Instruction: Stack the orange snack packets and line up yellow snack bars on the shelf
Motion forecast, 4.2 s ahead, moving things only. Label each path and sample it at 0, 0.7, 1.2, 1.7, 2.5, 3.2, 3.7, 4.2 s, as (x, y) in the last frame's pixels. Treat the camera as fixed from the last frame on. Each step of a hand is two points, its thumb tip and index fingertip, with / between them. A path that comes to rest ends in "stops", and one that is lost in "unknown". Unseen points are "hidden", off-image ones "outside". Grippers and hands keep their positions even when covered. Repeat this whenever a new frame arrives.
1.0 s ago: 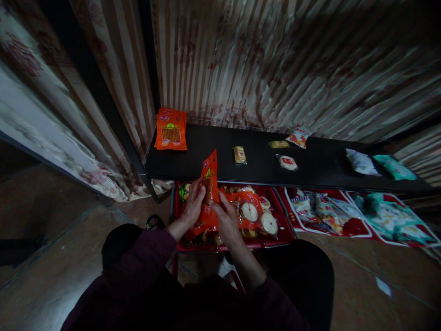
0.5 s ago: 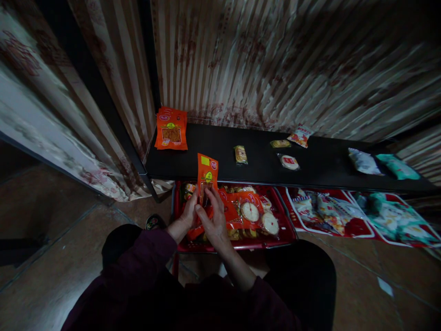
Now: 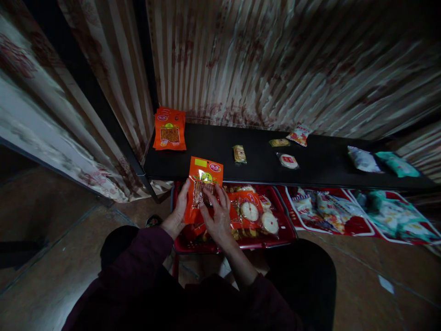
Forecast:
orange snack packet: (203, 190) (206, 194) (214, 192) (214, 192) (212, 192) (216, 187) (217, 187) (210, 184)
left hand: (190, 179)/(204, 177) (193, 182)/(205, 182) (199, 188)/(205, 186) (199, 187)/(208, 186) (203, 192)/(207, 188) (208, 197)/(213, 185) (208, 193)/(209, 182) (200, 181)/(197, 167)
right hand: (203, 204)/(205, 190) (219, 198)/(219, 189) (231, 196)/(229, 184) (231, 196)/(229, 183) (223, 198)/(219, 184) (210, 204)/(216, 184) (219, 198)/(213, 193) (216, 190)/(213, 189)

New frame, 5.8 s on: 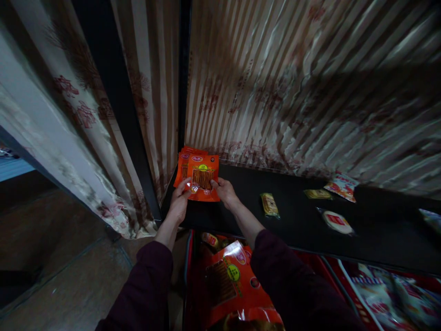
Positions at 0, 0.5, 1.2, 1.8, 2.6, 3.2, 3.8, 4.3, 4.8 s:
orange snack packet: (202, 177) (196, 172) (192, 171) (191, 170) (191, 172) (191, 170) (192, 174) stops
left hand: (193, 192)/(191, 178) (188, 188)/(186, 175) (185, 187)/(183, 175) (182, 187)/(183, 176) (187, 189)/(188, 181) (187, 190)/(189, 182) (194, 197)/(196, 189) (217, 241)/(222, 236) (221, 278)/(224, 256)
right hand: (210, 179)/(208, 183) (204, 175)/(204, 179) (202, 176)/(203, 179) (200, 177)/(205, 171) (199, 178)/(204, 174) (200, 178)/(205, 175) (204, 193)/(206, 184) (223, 239)/(214, 224) (235, 280)/(229, 267)

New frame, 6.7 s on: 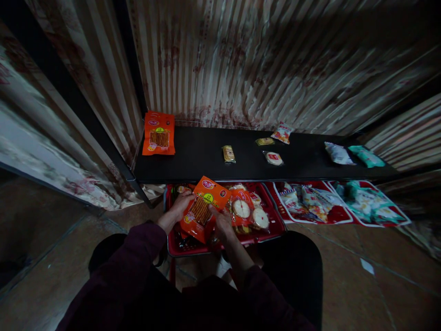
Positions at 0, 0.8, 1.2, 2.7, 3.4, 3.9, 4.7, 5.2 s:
orange snack packet: (203, 209) (214, 190) (211, 182) (200, 190) (200, 189) (204, 184) (213, 183) (212, 187)
left hand: (197, 196)/(195, 197) (203, 203)/(204, 195) (200, 194)/(201, 187) (183, 178)/(204, 181) (184, 180)/(205, 183) (198, 192)/(206, 188) (206, 198)/(207, 181) (202, 192)/(202, 179)
right hand: (211, 204)/(211, 200) (222, 186)/(223, 184) (215, 194)/(216, 190) (199, 203)/(202, 188) (206, 202)/(209, 188) (191, 209)/(208, 188) (205, 206)/(210, 187) (216, 198)/(213, 189)

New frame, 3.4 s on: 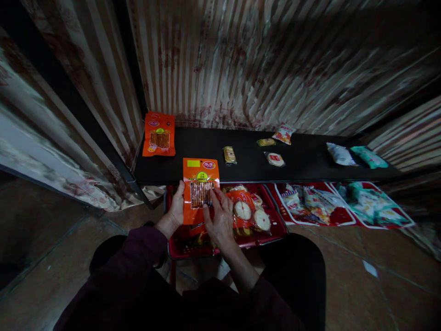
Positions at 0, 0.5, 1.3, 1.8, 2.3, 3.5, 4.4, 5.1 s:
orange snack packet: (201, 191) (205, 186) (214, 185) (212, 189) (206, 178) (175, 146) (161, 135) (159, 136)
left hand: (184, 182)/(206, 185) (198, 194)/(207, 190) (207, 201)/(208, 183) (203, 194)/(203, 181) (195, 183)/(192, 171) (167, 157)/(165, 148) (155, 150)/(152, 143) (155, 154)/(154, 144)
right hand: (206, 204)/(210, 190) (191, 211)/(209, 190) (206, 208)/(210, 189) (217, 200)/(213, 191) (216, 188)/(211, 184) (184, 150)/(183, 156) (173, 139)/(172, 143) (170, 142)/(170, 137)

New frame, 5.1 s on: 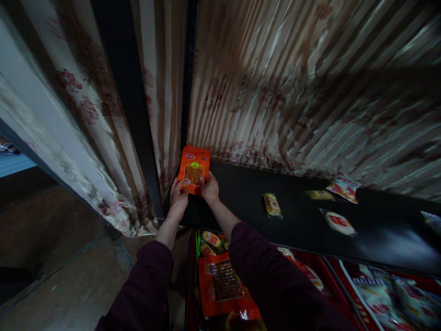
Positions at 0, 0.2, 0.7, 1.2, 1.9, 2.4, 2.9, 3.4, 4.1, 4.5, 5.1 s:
orange snack packet: (225, 279) (225, 279) (225, 279) (225, 279) (225, 279) (225, 279) (229, 282) (226, 287) (234, 270) (237, 261) (242, 257)
left hand: (187, 190)/(187, 179) (187, 191)/(186, 179) (189, 193)/(189, 181) (190, 194)/(189, 182) (209, 225)/(215, 213) (226, 272)/(232, 263) (222, 275)/(223, 253) (224, 274)/(224, 275) (231, 261)/(229, 257) (233, 253)/(228, 247) (232, 250)/(229, 243)
right hand: (203, 179)/(203, 173) (203, 179)/(205, 171) (199, 176)/(201, 170) (199, 180)/(202, 171) (214, 219)/(209, 207) (236, 271)/(228, 254) (254, 285)/(249, 266) (257, 281)/(254, 264) unknown

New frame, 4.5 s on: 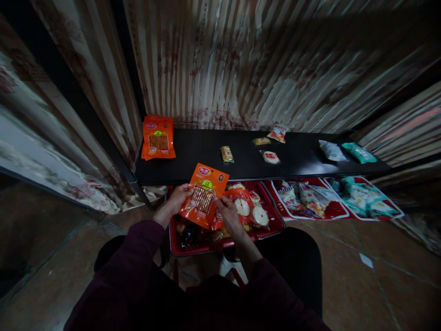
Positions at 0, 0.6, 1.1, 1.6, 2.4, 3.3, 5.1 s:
orange snack packet: (203, 196) (205, 191) (205, 189) (212, 188) (210, 187) (202, 188) (212, 181)
left hand: (197, 190)/(196, 189) (196, 187)/(195, 185) (196, 186)/(196, 184) (202, 188)/(196, 177) (201, 189)/(208, 190) (192, 179)/(203, 181) (203, 188)/(202, 169)
right hand: (215, 198)/(212, 196) (216, 197)/(214, 195) (217, 198)/(217, 196) (223, 194)/(220, 191) (203, 203)/(202, 191) (220, 197)/(216, 187) (215, 191)/(208, 187)

